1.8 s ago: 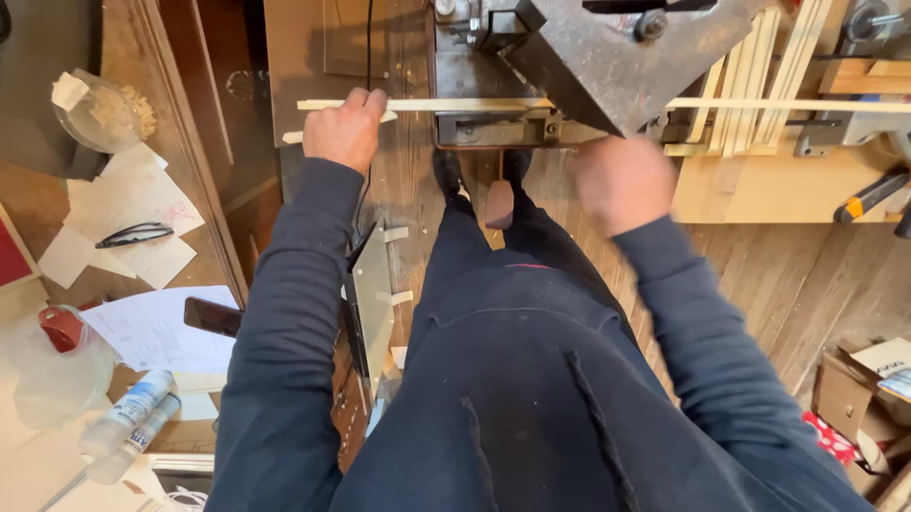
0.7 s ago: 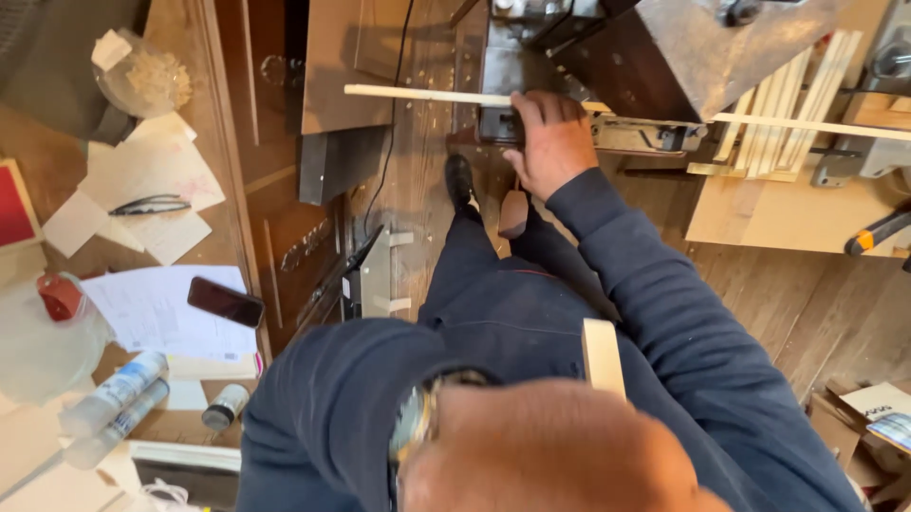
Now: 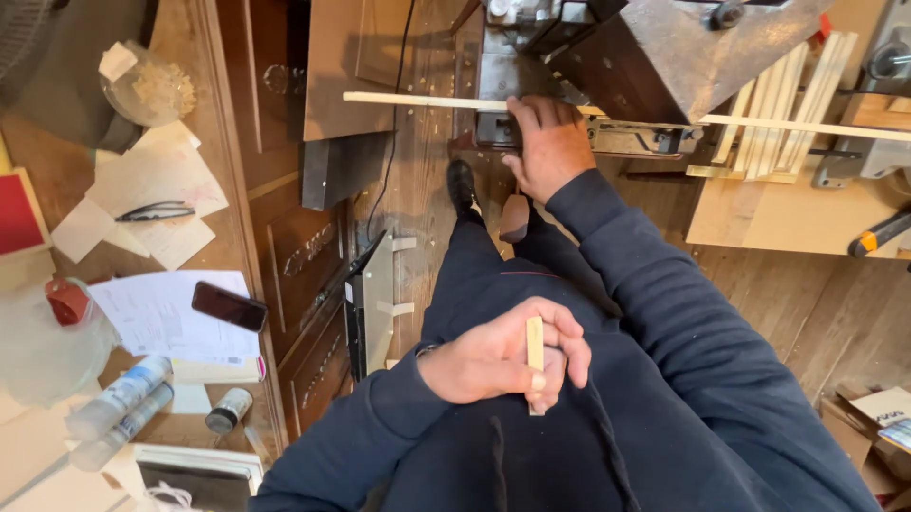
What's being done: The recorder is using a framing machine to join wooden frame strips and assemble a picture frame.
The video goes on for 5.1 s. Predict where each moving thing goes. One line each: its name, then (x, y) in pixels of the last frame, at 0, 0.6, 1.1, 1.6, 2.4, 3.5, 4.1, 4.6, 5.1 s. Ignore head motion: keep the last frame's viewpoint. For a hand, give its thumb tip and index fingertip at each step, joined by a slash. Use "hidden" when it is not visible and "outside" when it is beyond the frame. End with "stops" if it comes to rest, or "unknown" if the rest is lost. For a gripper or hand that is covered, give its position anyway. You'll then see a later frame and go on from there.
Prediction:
short wooden stick: (535, 363) (551, 231) (522, 92) (530, 95) (543, 99) (530, 89) (539, 94) (543, 98) (560, 98)
left hand: (536, 372)/(572, 329) (502, 249)/(536, 225) (505, 89)/(517, 79) (516, 98)/(532, 89) (522, 101)/(523, 92) (522, 103)/(515, 80) (525, 86)/(527, 85) (529, 102)/(533, 96) (535, 103)/(536, 94)
right hand: (507, 160)/(512, 101) (513, 149)/(524, 95) (521, 142)/(531, 94) (527, 149)/(538, 95) (556, 184)/(559, 147) (527, 142)/(553, 96) (530, 161)/(553, 100) (532, 166)/(558, 97) (770, 333)/(774, 226)

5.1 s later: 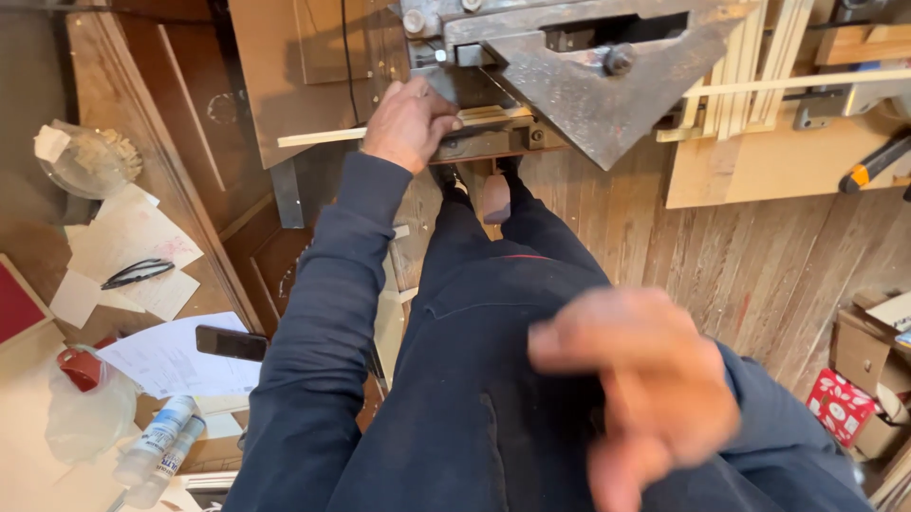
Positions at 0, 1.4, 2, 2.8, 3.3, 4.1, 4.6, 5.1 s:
long pale wooden strip: (518, 114) (516, 116) (517, 115) (499, 122) (502, 118) (717, 89) (699, 93) (680, 88)
right hand: (612, 464)/(594, 375) (681, 90)/(680, 87) (681, 87)/(677, 92) (694, 88)/(688, 82) (644, 100)/(638, 90) (596, 110)/(604, 99) (582, 118)/(590, 98) (583, 115)/(592, 95)

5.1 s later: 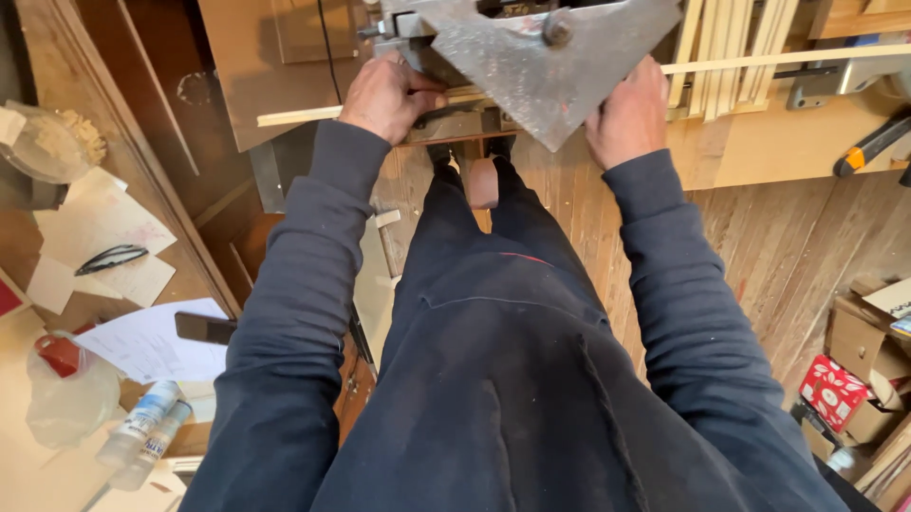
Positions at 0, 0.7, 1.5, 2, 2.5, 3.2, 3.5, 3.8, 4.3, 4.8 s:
long pale wooden strip: (676, 68) (692, 65) (670, 66) (485, 100) (478, 101) (471, 94) stops
right hand: (576, 98)/(586, 77) (588, 99)/(584, 79) (568, 88)/(586, 55) (564, 90)/(576, 65) (578, 101)/(578, 67) (576, 99)/(584, 62) stops

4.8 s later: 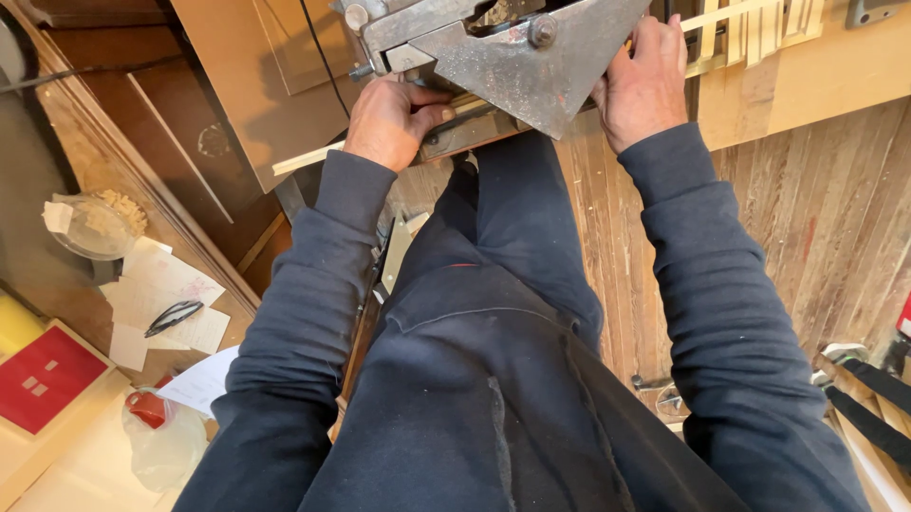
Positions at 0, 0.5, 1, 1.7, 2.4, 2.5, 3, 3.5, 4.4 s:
long pale wooden strip: (475, 107) (477, 105) (477, 106) (475, 105) (580, 71) (579, 73) (570, 78) stops
right hand: (596, 78)/(598, 47) (596, 75)/(598, 51) (593, 78)/(597, 49) (592, 78)/(599, 51) (585, 84)/(606, 64) (585, 84)/(607, 67) stops

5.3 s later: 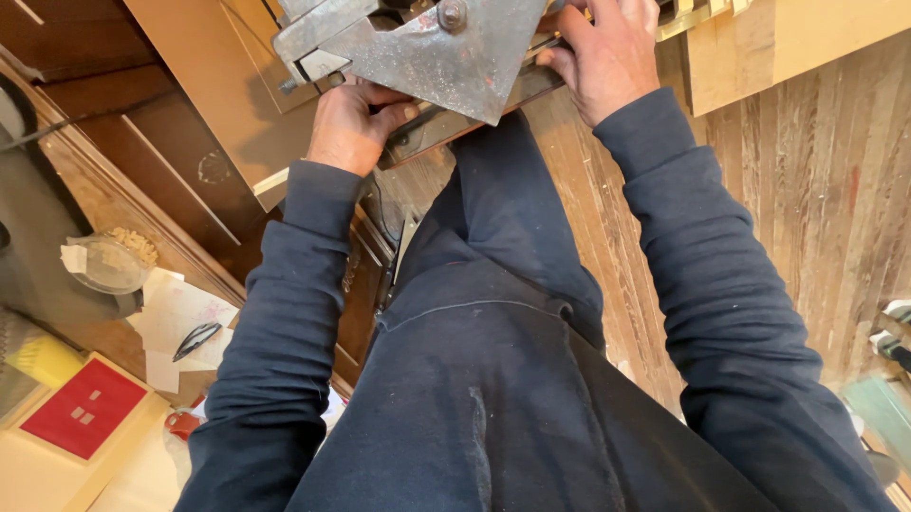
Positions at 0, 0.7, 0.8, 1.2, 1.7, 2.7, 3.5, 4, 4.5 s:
long pale wooden strip: (530, 57) (531, 58) (531, 57) (442, 100) (447, 99) (457, 96) (459, 90) (462, 95) (444, 105)
right hand: (550, 59)/(570, 40) (547, 62)/(568, 41) (553, 61)/(570, 42) (561, 61)/(571, 40) (566, 63)/(558, 30) (561, 58)/(551, 32) (549, 55)/(546, 19) (535, 54)/(539, 17) (564, 64)/(554, 34)

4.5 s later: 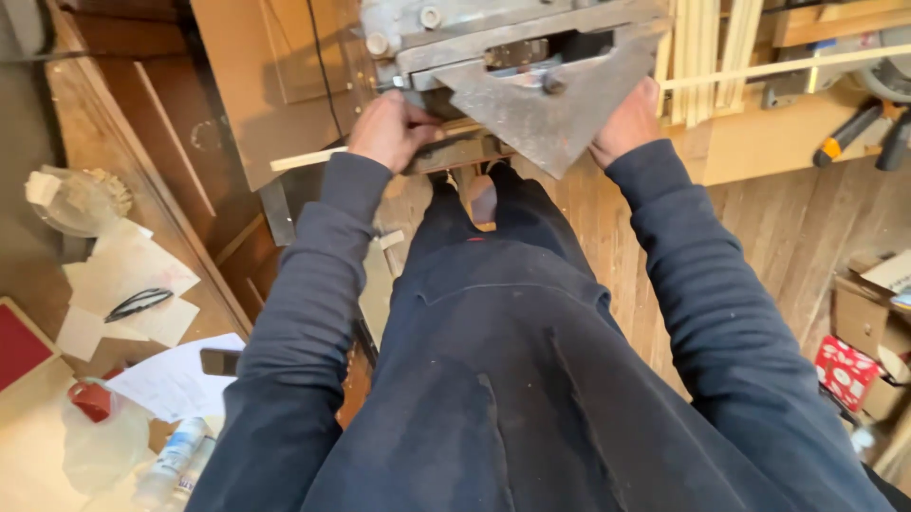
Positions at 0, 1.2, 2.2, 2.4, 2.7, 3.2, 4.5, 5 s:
long pale wooden strip: (470, 127) (482, 131) (491, 125) (484, 127) stops
short thin wooden stick: hidden hidden (488, 221) (457, 190) (457, 163) (458, 164) (441, 195) (443, 194)
right hand: (577, 118)/(574, 93) (641, 92)/(651, 86) (506, 216)/(514, 208) (470, 193)/(481, 186) (470, 177)/(479, 164) (471, 177)/(480, 166) (463, 199)/(466, 180) (467, 194)/(470, 180)

